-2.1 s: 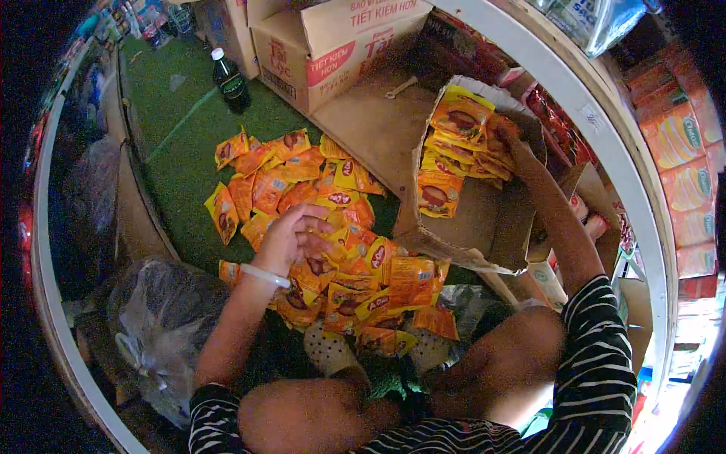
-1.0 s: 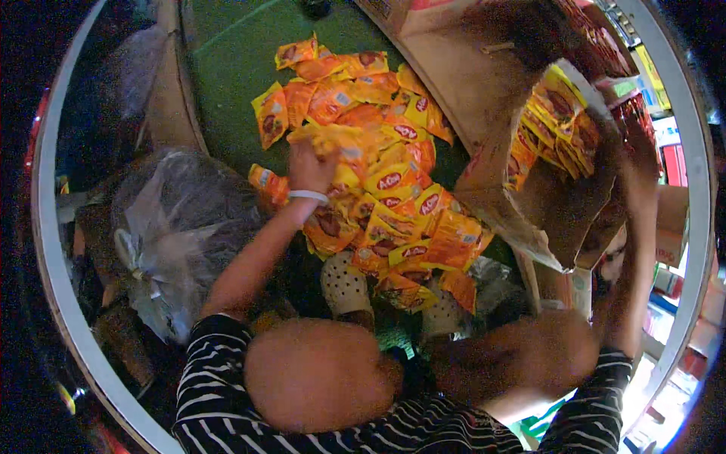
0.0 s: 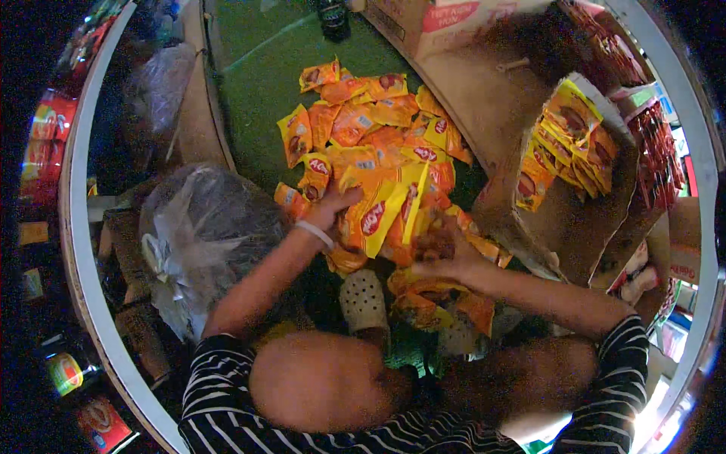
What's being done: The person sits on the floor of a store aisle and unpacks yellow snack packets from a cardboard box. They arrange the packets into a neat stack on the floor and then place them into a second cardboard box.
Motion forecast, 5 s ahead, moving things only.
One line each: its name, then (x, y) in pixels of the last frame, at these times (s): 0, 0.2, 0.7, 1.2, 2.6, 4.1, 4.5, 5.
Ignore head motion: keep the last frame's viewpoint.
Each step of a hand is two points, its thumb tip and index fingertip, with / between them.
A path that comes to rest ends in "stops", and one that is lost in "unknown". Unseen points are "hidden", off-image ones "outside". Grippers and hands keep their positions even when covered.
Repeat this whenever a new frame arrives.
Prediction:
stack of yellow snack packets: (391, 213) (398, 202) (406, 174) (421, 177) (473, 173) (555, 214) (556, 206) (558, 207)
left hand: (360, 194)/(369, 185) (357, 177)/(382, 171) (340, 148)/(356, 140) (390, 156)/(404, 152) (430, 165)/(452, 150) (487, 265)/(531, 238) (485, 268)/(526, 236) (481, 272)/(525, 238)
right hand: (409, 273)/(431, 209) (410, 245)/(423, 183) (463, 182)/(444, 168) (436, 236)/(455, 153) (451, 243)/(522, 121) (535, 233)/(553, 199) (531, 225)/(537, 200) (537, 208)/(556, 195)

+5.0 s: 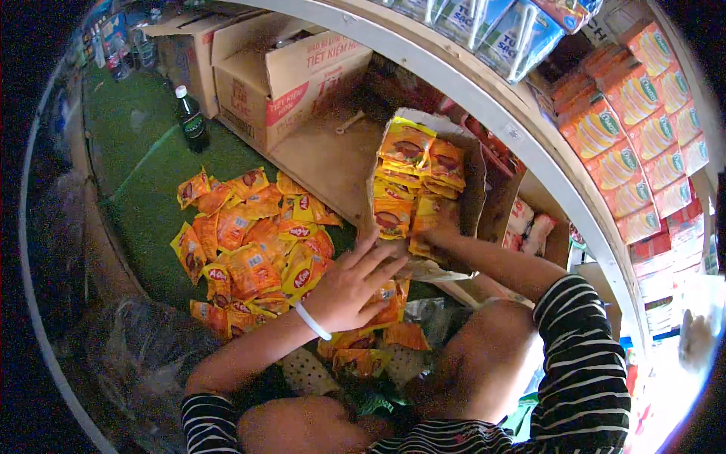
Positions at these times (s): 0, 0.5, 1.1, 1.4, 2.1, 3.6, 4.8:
stack of yellow snack packets: (434, 221) (431, 228) (417, 224) (421, 222) stops
left hand: (386, 302)/(405, 260) (387, 303)/(406, 259) (383, 305)/(408, 257) (383, 303)/(403, 260) (384, 302)/(408, 257) (320, 296)/(322, 290) (281, 255)/(277, 253)
right hand: (416, 231)/(429, 213) (420, 225)/(421, 230) (415, 209)/(420, 212) (418, 238)/(429, 201) (428, 216)/(415, 195) (322, 260)/(307, 268) (343, 252)/(317, 254)

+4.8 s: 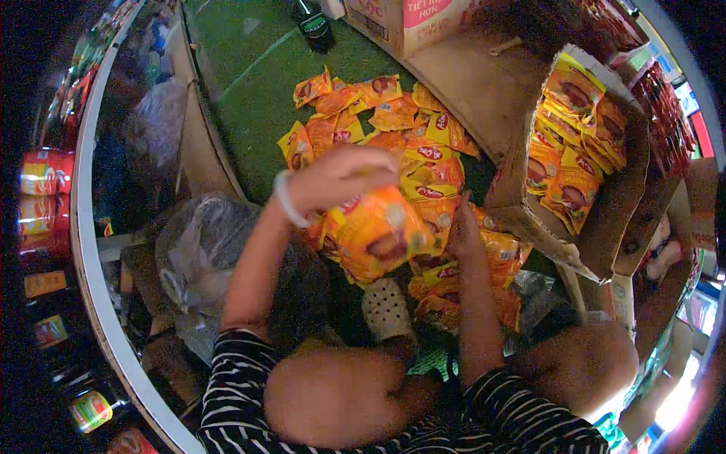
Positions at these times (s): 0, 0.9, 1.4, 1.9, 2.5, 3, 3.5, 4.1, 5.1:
stack of yellow A-One packets: (431, 204) (421, 211) (423, 213) (418, 216) (420, 214) (423, 213) (414, 216) (417, 211) (389, 224)
left hand: (391, 179)/(387, 176) (392, 165)/(394, 162) (376, 153)/(365, 143) (354, 136)/(359, 133) (354, 149)/(366, 146) (373, 152)/(377, 147) (359, 155)/(358, 143) (342, 167)/(339, 161) (368, 181)/(365, 176)
right hand: (466, 190)/(435, 184) (418, 224)/(421, 201) (423, 224)/(421, 209) (420, 225)/(423, 202) (424, 224)/(421, 202) (439, 206)/(429, 194) (418, 221)/(413, 217) (425, 212)/(412, 215) (403, 213)/(395, 204)

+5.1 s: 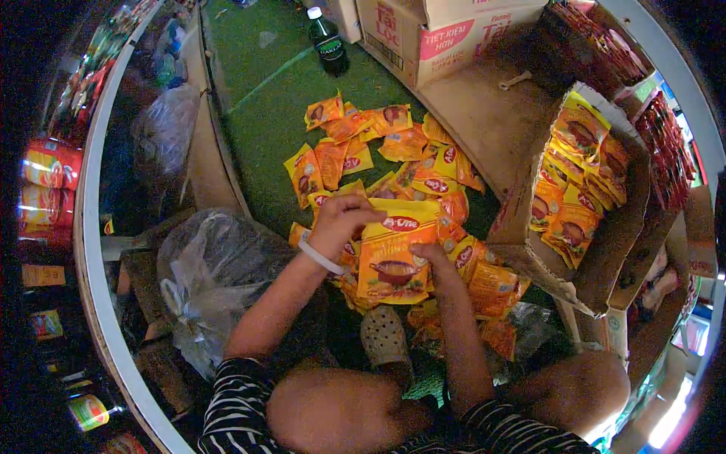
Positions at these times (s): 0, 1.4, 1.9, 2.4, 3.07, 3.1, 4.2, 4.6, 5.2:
stack of yellow A-One packets: (397, 252) (599, 195) (550, 187) (543, 187) (560, 191) stops
small bunch of yellow packets: hidden hidden hidden hidden hidden hidden (408, 190) (420, 179) (424, 175)
left hand: (381, 211)/(378, 204) (607, 151)/(598, 137) (480, 164)/(479, 160) (533, 260)/(511, 193) (354, 162)/(347, 133) (350, 166)/(345, 136) (344, 169)/(340, 151) (369, 170)/(367, 166) (375, 159)/(373, 153)
right hand: (413, 243)/(404, 233) (626, 174)/(590, 168) (557, 170)/(539, 171) (556, 163)/(540, 164) (381, 249)/(387, 243) (366, 232)/(373, 228) (403, 210)/(406, 193) (412, 206)/(423, 178) (424, 192)/(423, 176)

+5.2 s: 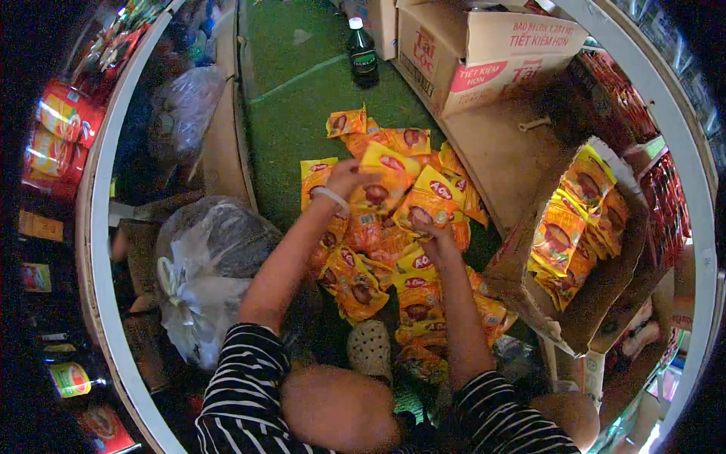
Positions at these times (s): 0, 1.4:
small bunch of yellow packets: (429, 202) (416, 214)
yellow snack packet: (316, 179) (371, 168)
left hand: (385, 179)/(384, 173) (364, 170)/(359, 159)
right hand: (427, 218)/(428, 202) (428, 217)/(414, 212)

